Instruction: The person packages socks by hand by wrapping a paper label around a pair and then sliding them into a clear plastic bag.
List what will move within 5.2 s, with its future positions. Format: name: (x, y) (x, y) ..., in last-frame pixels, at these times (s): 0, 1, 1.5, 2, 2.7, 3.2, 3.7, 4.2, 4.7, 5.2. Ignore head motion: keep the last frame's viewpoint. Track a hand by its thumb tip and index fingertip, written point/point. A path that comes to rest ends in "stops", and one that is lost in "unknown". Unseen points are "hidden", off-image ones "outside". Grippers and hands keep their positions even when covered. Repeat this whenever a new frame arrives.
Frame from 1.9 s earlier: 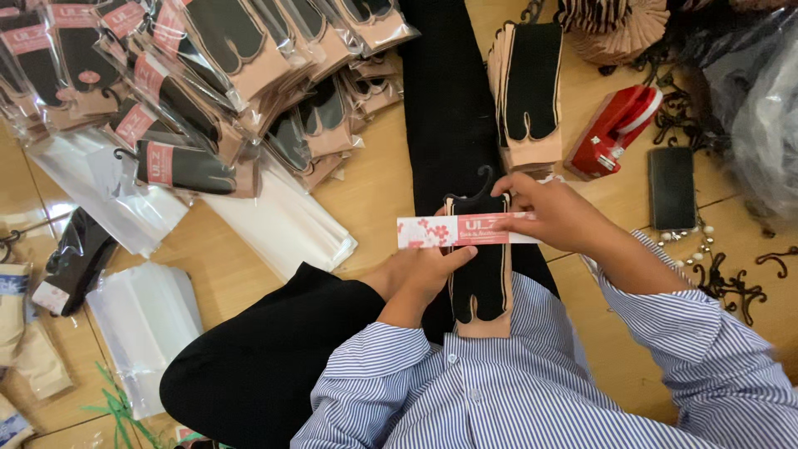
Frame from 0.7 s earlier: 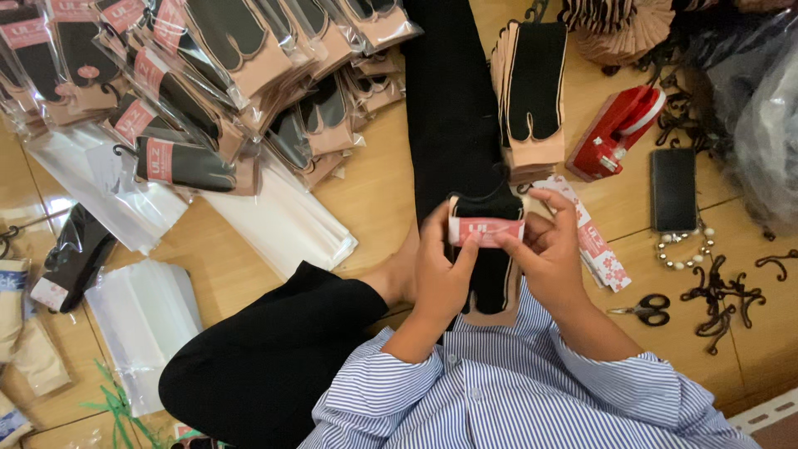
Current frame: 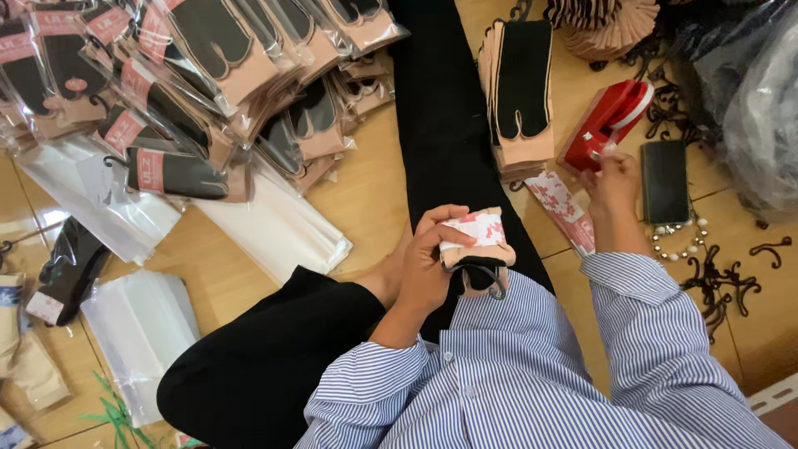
black and beige toe socks: (476, 247) (469, 246) (504, 240) (494, 228) (461, 269) (420, 257) (451, 259) (406, 264) (438, 264) (430, 237)
pink floral paper label: (474, 229) (460, 238) (487, 203) (486, 198) (439, 260) (403, 237) (402, 213) (372, 221) (434, 246) (436, 262)
clear plastic bag: (274, 220) (274, 220) (280, 226) (275, 230) (342, 220) (355, 179) (390, 206) (398, 262) (432, 263) (422, 241)
left hand: (475, 248)/(472, 242) (455, 288)/(435, 228) (260, 245)/(248, 253) (255, 247)/(241, 261) (315, 209)/(303, 212) (387, 220)/(354, 199) (380, 223)/(408, 202) (379, 218)/(379, 201) (448, 241)/(427, 229) (368, 220)/(393, 231)
right hand: (603, 155)/(611, 153) (483, 245)/(472, 225) (500, 201)/(503, 196) (511, 199)/(512, 160) (463, 259)/(442, 225) (441, 289)/(437, 224) (457, 252)/(459, 226) (448, 305)/(444, 277) (442, 214)/(432, 164) (495, 334)/(476, 339)

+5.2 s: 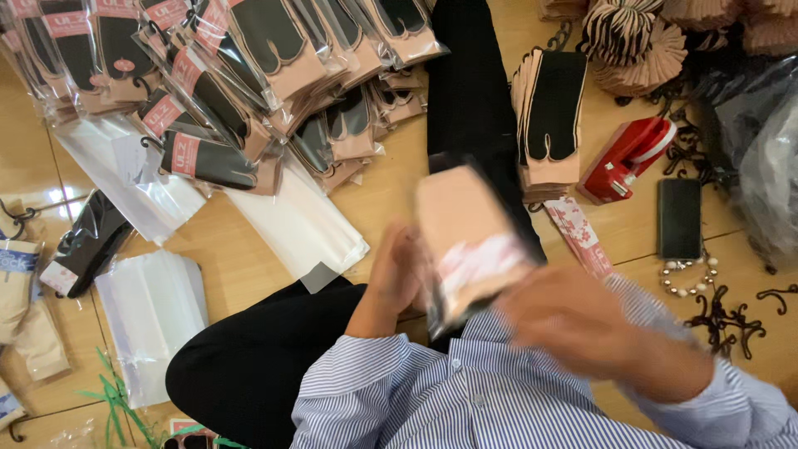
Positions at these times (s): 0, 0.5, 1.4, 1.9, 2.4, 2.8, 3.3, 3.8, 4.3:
black and beige toe socks: (471, 239) (493, 271) (492, 270) (496, 268) (456, 169) (385, 32) stops
black and beige toe socks: (554, 112) (554, 112) (554, 112) (554, 112) (554, 112) (554, 115) (535, 243) (496, 287) (499, 279)
pink floral paper label: (480, 262) (495, 314) (523, 301) (525, 297) (444, 137) outside hidden hidden hidden
pink floral paper label: hidden hidden hidden hidden hidden hidden (616, 260) (583, 241) (595, 254)
clear plastic bag: (471, 239) (489, 256) (492, 266) (497, 263) (456, 169) (385, 32) stops
left hand: (398, 222)/(421, 235) (456, 223)/(476, 211) (452, 248)/(465, 212) (456, 247)/(467, 208) (420, 203)/(399, 112) (429, 167)/(399, 95) (534, 214)/(500, 143) (479, 234)/(445, 199) (490, 252)/(475, 226)
right hand: (531, 337)/(510, 341) (527, 210)/(508, 211) (626, 184)/(627, 180) (607, 190)/(600, 187) (530, 167)/(533, 131) (575, 65)/(588, 60) (565, 226)/(582, 191) (585, 259)/(604, 254) (617, 257)/(623, 255)

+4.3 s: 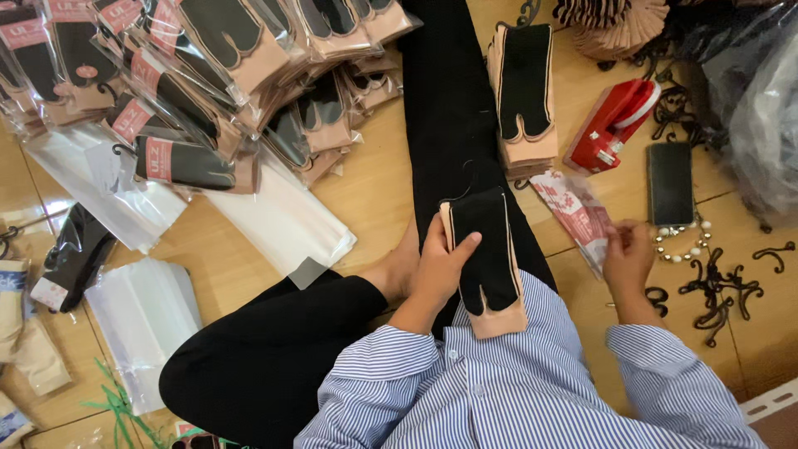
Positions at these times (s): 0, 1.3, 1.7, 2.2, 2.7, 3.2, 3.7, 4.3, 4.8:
black and beige toe socks: (486, 262) (489, 259) (490, 259) (510, 249) (494, 262) (483, 248) (485, 252) (590, 255) (512, 234)
pink floral paper label: (586, 227) (482, 221) (481, 226) (507, 217) (484, 230) (480, 230) (482, 244) (589, 217) (500, 202)
left hand: (474, 235)/(458, 210) (481, 215)/(462, 227) (475, 212)/(456, 208) (418, 238)/(404, 231) (478, 233)/(479, 222) (478, 248)/(477, 239) (488, 259)/(491, 254) (279, 224)/(238, 223) (253, 228)/(249, 237)
right hand: (608, 229)/(614, 226) (500, 209)/(511, 183) (497, 224)/(523, 188) (521, 217)/(552, 177) (540, 201)/(547, 177) (604, 169)/(603, 172) (501, 237)/(484, 188) (591, 191)/(563, 201) (517, 201)/(515, 180)

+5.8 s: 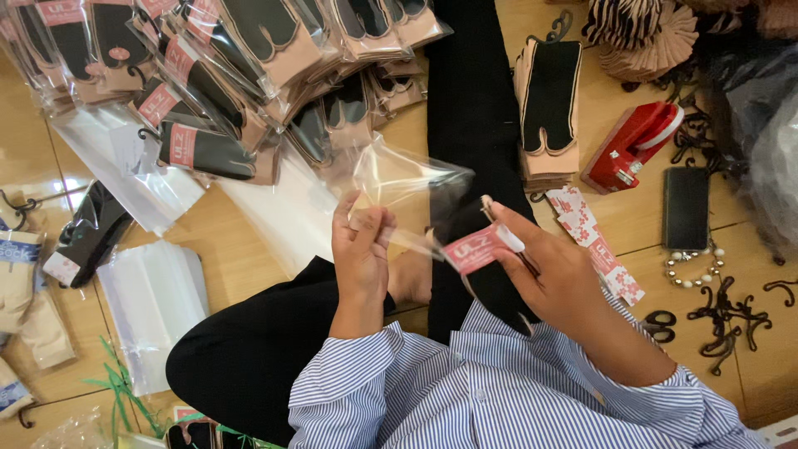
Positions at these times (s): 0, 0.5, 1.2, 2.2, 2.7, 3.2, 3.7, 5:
black and beige toe socks: (493, 264) (447, 259) (463, 256) (471, 266) (484, 214) (497, 262) (500, 255) (488, 246)
pink floral paper label: (479, 247) (439, 239) (427, 216) (462, 251) (488, 226) (499, 300) (510, 292) (501, 278)
clear plastic bag: (401, 193) (401, 164) (418, 198) (471, 261) (481, 215) (495, 247) (503, 254) (489, 241)
left hand: (375, 206)/(358, 200) (428, 214)/(396, 188) (428, 228)/(432, 212) (480, 248)/(463, 219) (423, 228)/(435, 230) (478, 203)/(487, 188) (460, 206)/(472, 178) (466, 208)/(466, 187)
right hand: (502, 254)/(498, 209) (472, 296)/(471, 229) (497, 255)/(488, 225) (470, 235)/(480, 198) (555, 259)/(557, 261) (538, 185)/(520, 193) (541, 203)/(517, 218) (516, 202)/(498, 185)

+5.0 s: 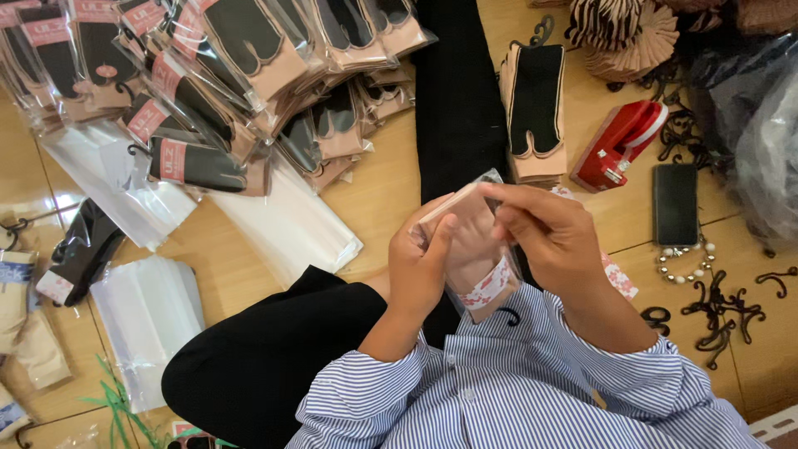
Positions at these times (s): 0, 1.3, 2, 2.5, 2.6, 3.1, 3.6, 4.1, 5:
black and beige toe socks: (474, 253) (307, 22) (312, 46) stops
black and beige toe socks: (536, 109) (536, 109) (533, 160) (477, 266) (477, 267) (477, 265) (486, 268) stops
pink floral paper label: (486, 286) outside outside hidden hidden hidden hidden hidden hidden
pink floral paper label: (589, 245) (589, 245) (589, 245) (589, 245) (586, 239) (583, 246) (482, 233) (479, 226) (486, 239)
clear plastic bag: (474, 249) (307, 22) (312, 46) stops
left hand: (451, 217)/(451, 195) (350, 91)/(353, 79) (498, 208)/(455, 142) (464, 210)/(447, 195) (458, 208)/(440, 193) (471, 232)/(461, 214) (479, 257)/(455, 233) (476, 213)/(451, 217) (484, 251)/(474, 233)
right hand: (499, 210)/(480, 194) (541, 71)/(548, 64) (560, 152)/(569, 132) (536, 271)/(528, 260) (574, 248)/(585, 234) (601, 261)/(610, 258) (500, 228)/(502, 196) (491, 237)/(523, 205) (492, 241)/(522, 199)

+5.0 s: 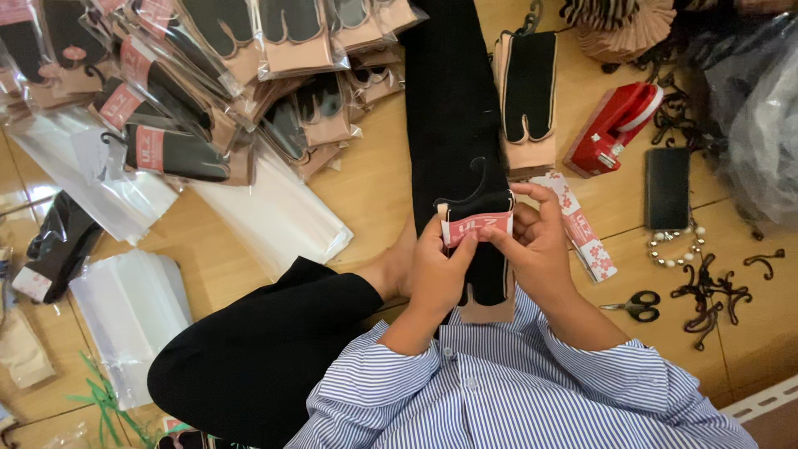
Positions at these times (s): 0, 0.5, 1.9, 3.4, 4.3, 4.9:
black and beige toe socks: (481, 253) (476, 248) (510, 223) (410, 246) (419, 256) (465, 235)
pink floral paper label: (478, 228) (475, 222) (489, 179) (381, 224) (377, 213) (465, 213)
clear plastic bag: (277, 210) (277, 210) (281, 213) (366, 178) (417, 250) (463, 236)
left hand: (476, 240)/(465, 221) (474, 240)/(469, 232) (266, 233)/(235, 237) (385, 208)/(362, 190) (400, 211)/(394, 193) (457, 252)/(444, 231)
right hand: (484, 230)/(515, 186) (607, 151)/(612, 148) (517, 181)/(517, 183) (440, 269)/(438, 214) (461, 266)/(454, 239) (509, 133)/(502, 146)

